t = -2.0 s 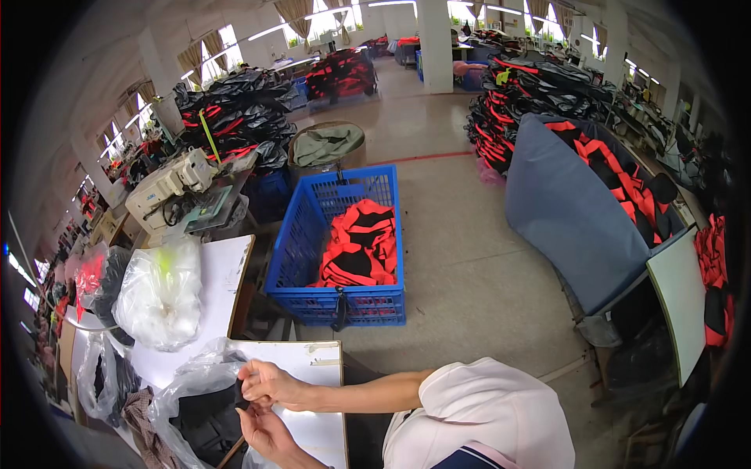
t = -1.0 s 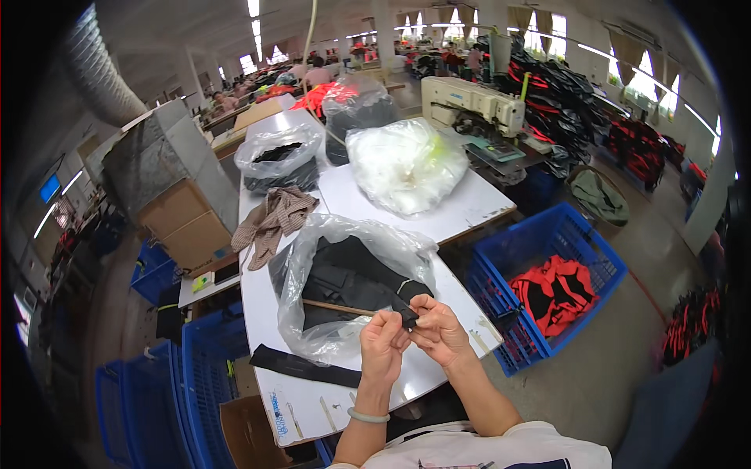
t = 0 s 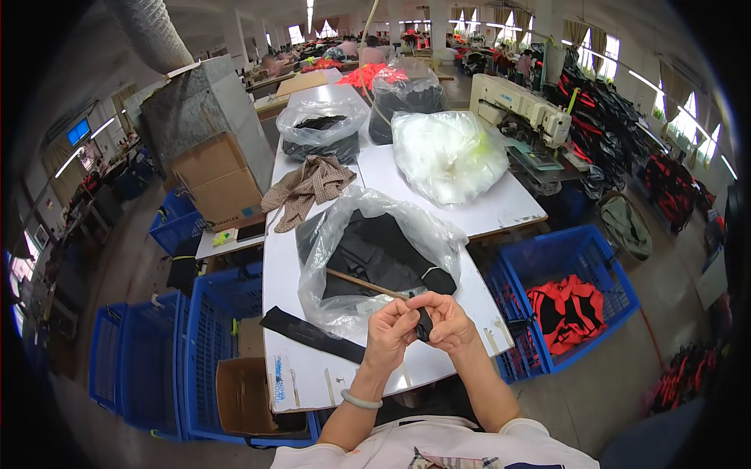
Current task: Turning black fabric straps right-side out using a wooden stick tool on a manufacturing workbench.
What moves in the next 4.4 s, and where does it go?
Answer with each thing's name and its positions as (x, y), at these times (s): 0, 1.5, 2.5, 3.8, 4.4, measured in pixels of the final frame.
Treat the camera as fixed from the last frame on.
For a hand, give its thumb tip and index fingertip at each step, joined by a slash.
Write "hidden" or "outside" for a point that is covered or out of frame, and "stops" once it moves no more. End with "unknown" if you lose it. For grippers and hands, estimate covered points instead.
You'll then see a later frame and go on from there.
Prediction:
short black fabric sleeve: (424, 325) (401, 302) (400, 324) (405, 308) (409, 312)
left hand: (414, 309)/(411, 318) (395, 300)/(390, 298) (381, 314)/(392, 314) (386, 316)/(388, 324) (395, 317)/(395, 319)
right hand: (431, 335)/(409, 301) (413, 296)/(418, 293) (402, 323)/(390, 306) (424, 318)/(429, 305) (431, 313)/(434, 312)

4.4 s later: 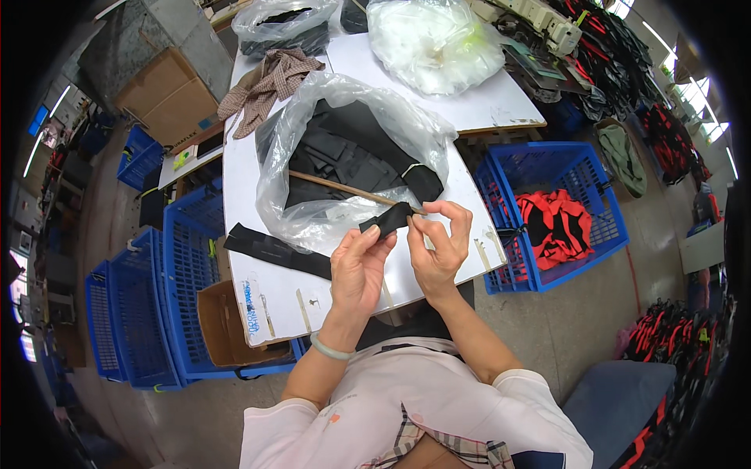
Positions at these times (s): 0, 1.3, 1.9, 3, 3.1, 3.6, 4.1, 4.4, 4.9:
short black fabric sleeve: (387, 220) (349, 241) (359, 232) (350, 226) (348, 225) (354, 241) (351, 250) (340, 234) (339, 228)
left hand: (370, 228)/(371, 230) (369, 240)/(383, 237) (319, 199)/(345, 221) (348, 201)/(371, 211) (347, 203)/(369, 218) (366, 221)/(383, 235) (330, 214)/(347, 249) (363, 221)/(363, 246) (352, 211)/(351, 236)
right hand: (414, 222)/(419, 222) (375, 255)/(370, 286) (359, 237)/(358, 264) (366, 238)/(363, 244) (369, 242)/(357, 245) (384, 256)/(352, 254) (362, 264)/(358, 256) (356, 268)/(349, 247) (364, 275)/(350, 257)

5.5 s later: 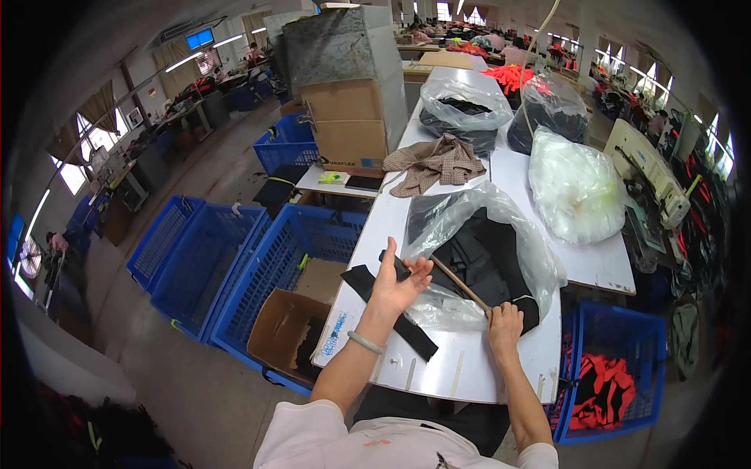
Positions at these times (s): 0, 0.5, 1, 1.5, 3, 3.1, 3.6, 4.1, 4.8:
short black fabric sleeve: (398, 267) (376, 260) (389, 262) (430, 275) (456, 325) (462, 331) (457, 340) (452, 334) (474, 318)
wooden stick: (464, 286) (471, 306) (433, 322) (422, 246) (478, 290) stops
left hand: (395, 239)/(404, 265) (362, 235)/(378, 254) (400, 252)/(409, 280) (452, 285)/(451, 313) (458, 336)/(445, 340) (464, 337)/(456, 347) (469, 339)/(476, 351) (463, 332)/(472, 342) (508, 316)/(506, 310)
right hand: (491, 313)/(496, 310) (516, 355)/(517, 342) (463, 372)/(467, 350) (449, 336)/(444, 315) (474, 307)/(469, 302) (474, 306)/(471, 306) (499, 270)/(504, 264) (502, 263)/(503, 259) (566, 222)/(572, 216)

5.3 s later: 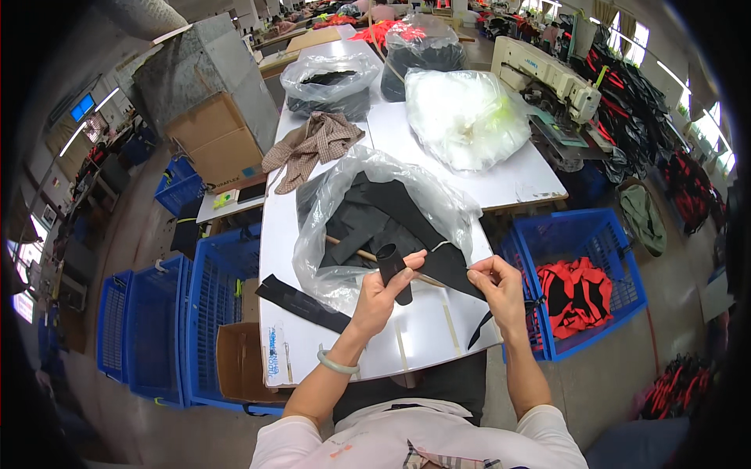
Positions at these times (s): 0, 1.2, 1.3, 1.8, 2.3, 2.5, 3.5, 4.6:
short black fabric sleeve: (393, 272) (381, 296) (377, 296) (377, 293) (378, 296) (369, 290) (377, 277) (409, 329)
long black fabric strip: (481, 299) (423, 310) (424, 316) (433, 321) (408, 321) (409, 331) (406, 316) (420, 328)
left hand: (412, 273)/(424, 262) (399, 286)/(405, 283) (395, 286)/(397, 286) (404, 288)/(394, 286) (403, 292)/(395, 289) (394, 287)/(389, 280) (411, 275)/(414, 278) (434, 322)/(415, 322)
right hand: (471, 275)/(474, 274) (425, 320)/(434, 314) (421, 326)/(430, 319) (422, 320)/(429, 318) (412, 330)/(419, 324) (401, 348)/(406, 326) (404, 325)/(403, 312) (441, 336)/(439, 324)

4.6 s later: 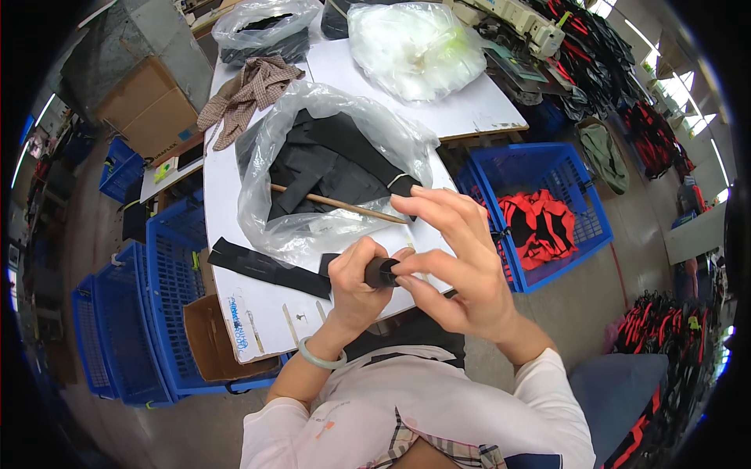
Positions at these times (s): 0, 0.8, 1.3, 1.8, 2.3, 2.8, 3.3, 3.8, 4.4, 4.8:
short black fabric sleeve: (377, 273) (401, 250) (403, 260) (425, 294) (400, 288) (381, 258) (326, 226) (268, 275) (269, 256) (263, 257)
long black fabric strip: (391, 271) (430, 245) (437, 264) (448, 255) (387, 244) (378, 243) (323, 222) (278, 281) (280, 257) (272, 259)
left hand: (404, 261)/(383, 264) (411, 248)/(403, 243) (428, 252)/(406, 252) (447, 307)/(436, 300) (406, 249)/(419, 276) (386, 249)/(404, 253) (329, 217)/(333, 204) (267, 276)/(264, 282) (294, 259)/(270, 246) (306, 205)/(299, 199)
right hand: (417, 279)/(415, 264) (437, 282)/(440, 226) (414, 264)/(431, 248) (424, 280)/(431, 263) (384, 214)/(403, 218) (373, 219)/(377, 224) (380, 284)/(394, 290) (337, 296)/(352, 302) (387, 188)/(389, 182) (348, 181)/(350, 174)

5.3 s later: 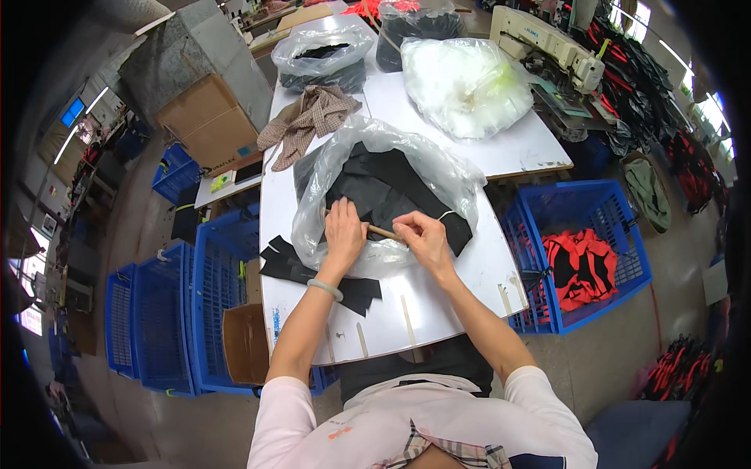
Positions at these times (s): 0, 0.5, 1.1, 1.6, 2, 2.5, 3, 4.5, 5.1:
short black fabric sleeve: (353, 208) (374, 230) (362, 252) (368, 256) (383, 251) (401, 275) (398, 273) (402, 259) (385, 274)
left hand: (361, 218)/(355, 215) (363, 221)/(362, 227) (365, 226)/(376, 236) (374, 235)/(380, 247) (401, 288)/(368, 247) (383, 282)/(381, 269) (407, 289)/(401, 270) (386, 284)/(383, 274) (386, 286)/(384, 285)
right hand: (402, 227)/(401, 225) (374, 251)/(388, 226) (397, 272)/(393, 258) (399, 275)/(396, 267) (412, 272)/(417, 273) (410, 278)/(413, 273) (413, 275)/(411, 266) (397, 284)/(399, 283) (404, 285)/(401, 276)

